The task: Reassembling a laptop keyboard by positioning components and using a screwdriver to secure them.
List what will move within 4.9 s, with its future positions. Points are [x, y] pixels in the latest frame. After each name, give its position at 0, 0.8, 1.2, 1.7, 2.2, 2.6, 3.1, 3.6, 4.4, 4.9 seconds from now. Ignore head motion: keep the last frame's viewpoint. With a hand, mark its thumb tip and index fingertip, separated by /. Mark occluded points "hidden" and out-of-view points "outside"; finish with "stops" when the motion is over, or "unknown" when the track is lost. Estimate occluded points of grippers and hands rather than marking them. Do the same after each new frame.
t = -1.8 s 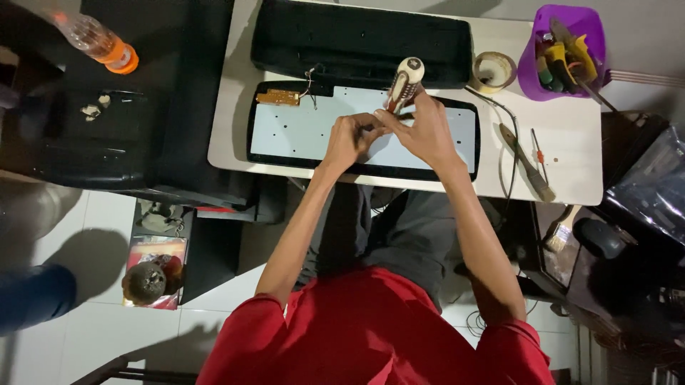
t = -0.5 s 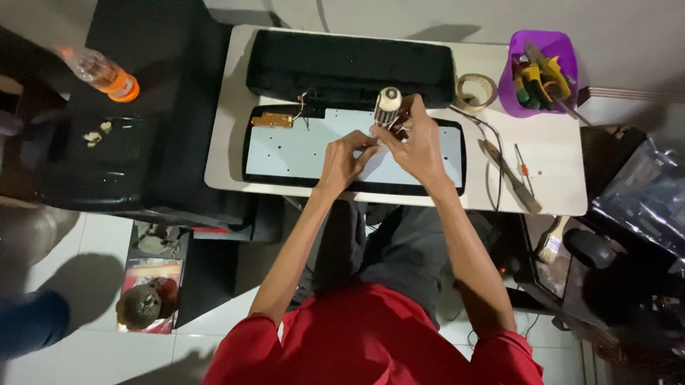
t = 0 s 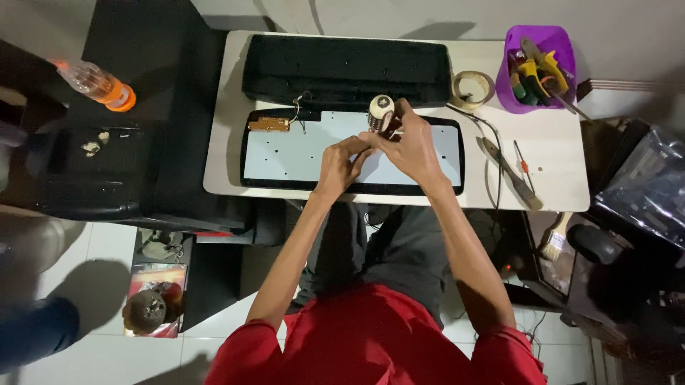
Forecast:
screwdriver with American flag handle: [379, 117] [378, 119] [378, 119] [381, 120] [379, 119] [374, 123] [421, 125] [575, 172] [575, 184] [565, 185]
left hand: [373, 151]/[375, 146] [371, 150]/[369, 147] [372, 149]/[369, 147] [372, 151]/[371, 148] [370, 152]/[369, 152] [368, 151]/[369, 152] [378, 139]/[386, 142] [476, 128]/[485, 120] [474, 124]/[464, 126] [474, 120]/[465, 125]
right hand: [361, 135]/[384, 116] [362, 137]/[380, 121] [369, 138]/[381, 121] [370, 140]/[380, 122] [372, 140]/[379, 119] [365, 144]/[377, 131] [401, 137]/[408, 124] [547, 168]/[550, 154] [549, 177]/[550, 167] [539, 178]/[543, 167]

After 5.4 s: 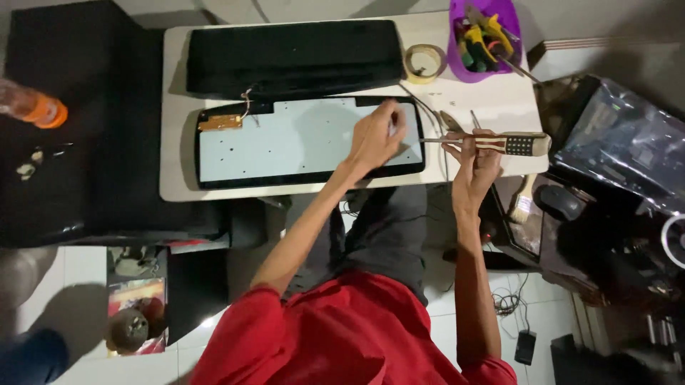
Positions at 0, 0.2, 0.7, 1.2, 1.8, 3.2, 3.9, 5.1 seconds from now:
screwdriver with American flag handle: [497, 143] [458, 134] [339, 124] [281, 120] [258, 116] [233, 121] stops
left hand: [404, 122]/[399, 124] [341, 157]/[345, 164] [242, 179]/[240, 174] [254, 166]/[252, 163] [252, 163]/[251, 161] [252, 167]/[259, 162] [254, 163]/[253, 155] [254, 160]/[256, 157]
right hand: [470, 140]/[473, 129] [434, 134]/[436, 123] [316, 135]/[314, 125] [264, 139]/[264, 127] [245, 140]/[248, 131] [234, 148]/[239, 123] [235, 150]/[248, 134] [234, 147]/[236, 129]

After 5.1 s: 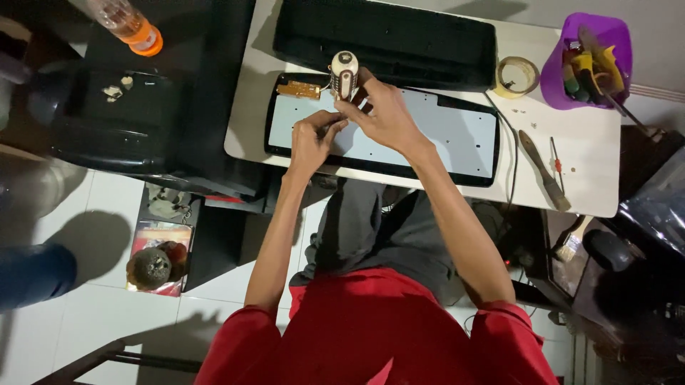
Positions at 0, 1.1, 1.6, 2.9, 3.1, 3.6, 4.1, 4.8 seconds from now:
screwdriver with American flag handle: [344, 79] [357, 79] [341, 84] [552, 144] [604, 175] [616, 201] [620, 197] [463, 127]
left hand: [342, 125]/[343, 123] [346, 126]/[342, 123] [342, 125]/[339, 122] [459, 123]/[463, 119] [507, 122]/[509, 119] [518, 114]/[507, 116] [529, 122]/[531, 119] [366, 148]/[364, 151]
right hand: [336, 107]/[342, 89] [337, 107]/[351, 83] [339, 111]/[342, 92] [506, 134]/[517, 129] [559, 161]/[576, 156] [573, 183]/[591, 181] [576, 178]/[592, 173] [423, 141]/[433, 127]

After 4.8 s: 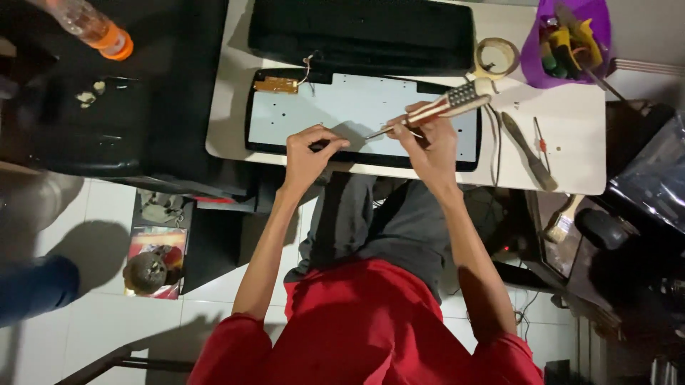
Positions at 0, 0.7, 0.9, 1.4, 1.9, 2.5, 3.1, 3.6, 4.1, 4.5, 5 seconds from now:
screwdriver with American flag handle: [439, 108] [412, 100] [400, 95] [371, 93] [313, 66] [276, 55] [263, 60] [264, 60] [255, 56] stops
left hand: [346, 137]/[344, 140] [342, 136]/[347, 138] [339, 139]/[341, 140] [319, 147]/[320, 147] [285, 126]/[291, 121] [267, 128]/[280, 108] [272, 111]/[274, 98] [269, 106]/[264, 104] [275, 106]/[269, 98] stops
right hand: [400, 126]/[409, 110] [375, 121]/[382, 105] [366, 121]/[372, 103] [339, 124]/[344, 106] [297, 99]/[304, 84] [271, 88]/[274, 79] [260, 87]/[265, 68] [256, 95]/[266, 83] [251, 86]/[256, 54] [245, 86]/[254, 58] [243, 84]/[252, 48]

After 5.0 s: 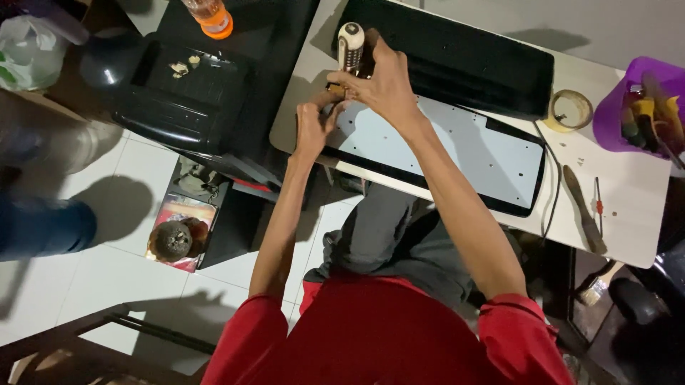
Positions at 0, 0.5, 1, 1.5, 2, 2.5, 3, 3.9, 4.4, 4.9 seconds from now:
screwdriver with American flag handle: [349, 52] [349, 56] [358, 57] [353, 54] [348, 58] [349, 59] [383, 68] [672, 299] [654, 289] [637, 271]
left hand: [346, 105]/[345, 99] [348, 107]/[344, 101] [348, 107]/[346, 99] [332, 102]/[343, 111] [346, 107]/[338, 105] [343, 107]/[344, 100] [358, 103]/[363, 89] [548, 150]/[549, 149] [554, 147]/[554, 148] [545, 176]/[536, 178]
right hand: [330, 81]/[350, 50] [330, 85]/[354, 56] [332, 80]/[349, 57] [337, 82]/[356, 52] [336, 83]/[347, 52] [339, 83]/[348, 58] [369, 93]/[378, 69] [648, 272]/[660, 271] [631, 265]/[641, 263] [605, 241]/[621, 241]

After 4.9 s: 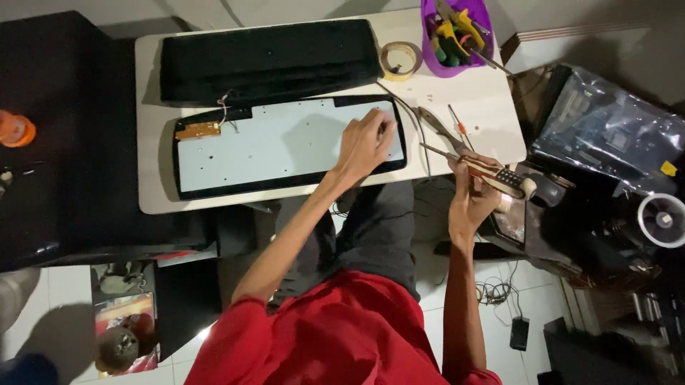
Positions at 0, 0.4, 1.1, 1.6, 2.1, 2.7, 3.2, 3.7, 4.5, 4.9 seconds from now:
screwdriver with American flag handle: [488, 172] [395, 164] [309, 169] [295, 166] [281, 156] [189, 121] [142, 132] [144, 136] [148, 135] [136, 140]
left hand: [393, 123]/[389, 128] [301, 168]/[303, 170] [243, 197]/[237, 203] [237, 196]/[236, 202] [232, 189]/[228, 194] [180, 171]/[184, 174] [184, 178]/[188, 173] [187, 174]/[179, 166] [182, 174]/[182, 169] [187, 172]/[181, 170]
right hand: [453, 159]/[468, 152] [368, 164]/[371, 157] [288, 179]/[290, 167] [278, 179]/[280, 165] [263, 169]/[263, 156] [181, 147]/[189, 130] [152, 161]/[152, 149] [151, 165]/[152, 139] [137, 166]/[144, 144] [140, 167]/[147, 149]

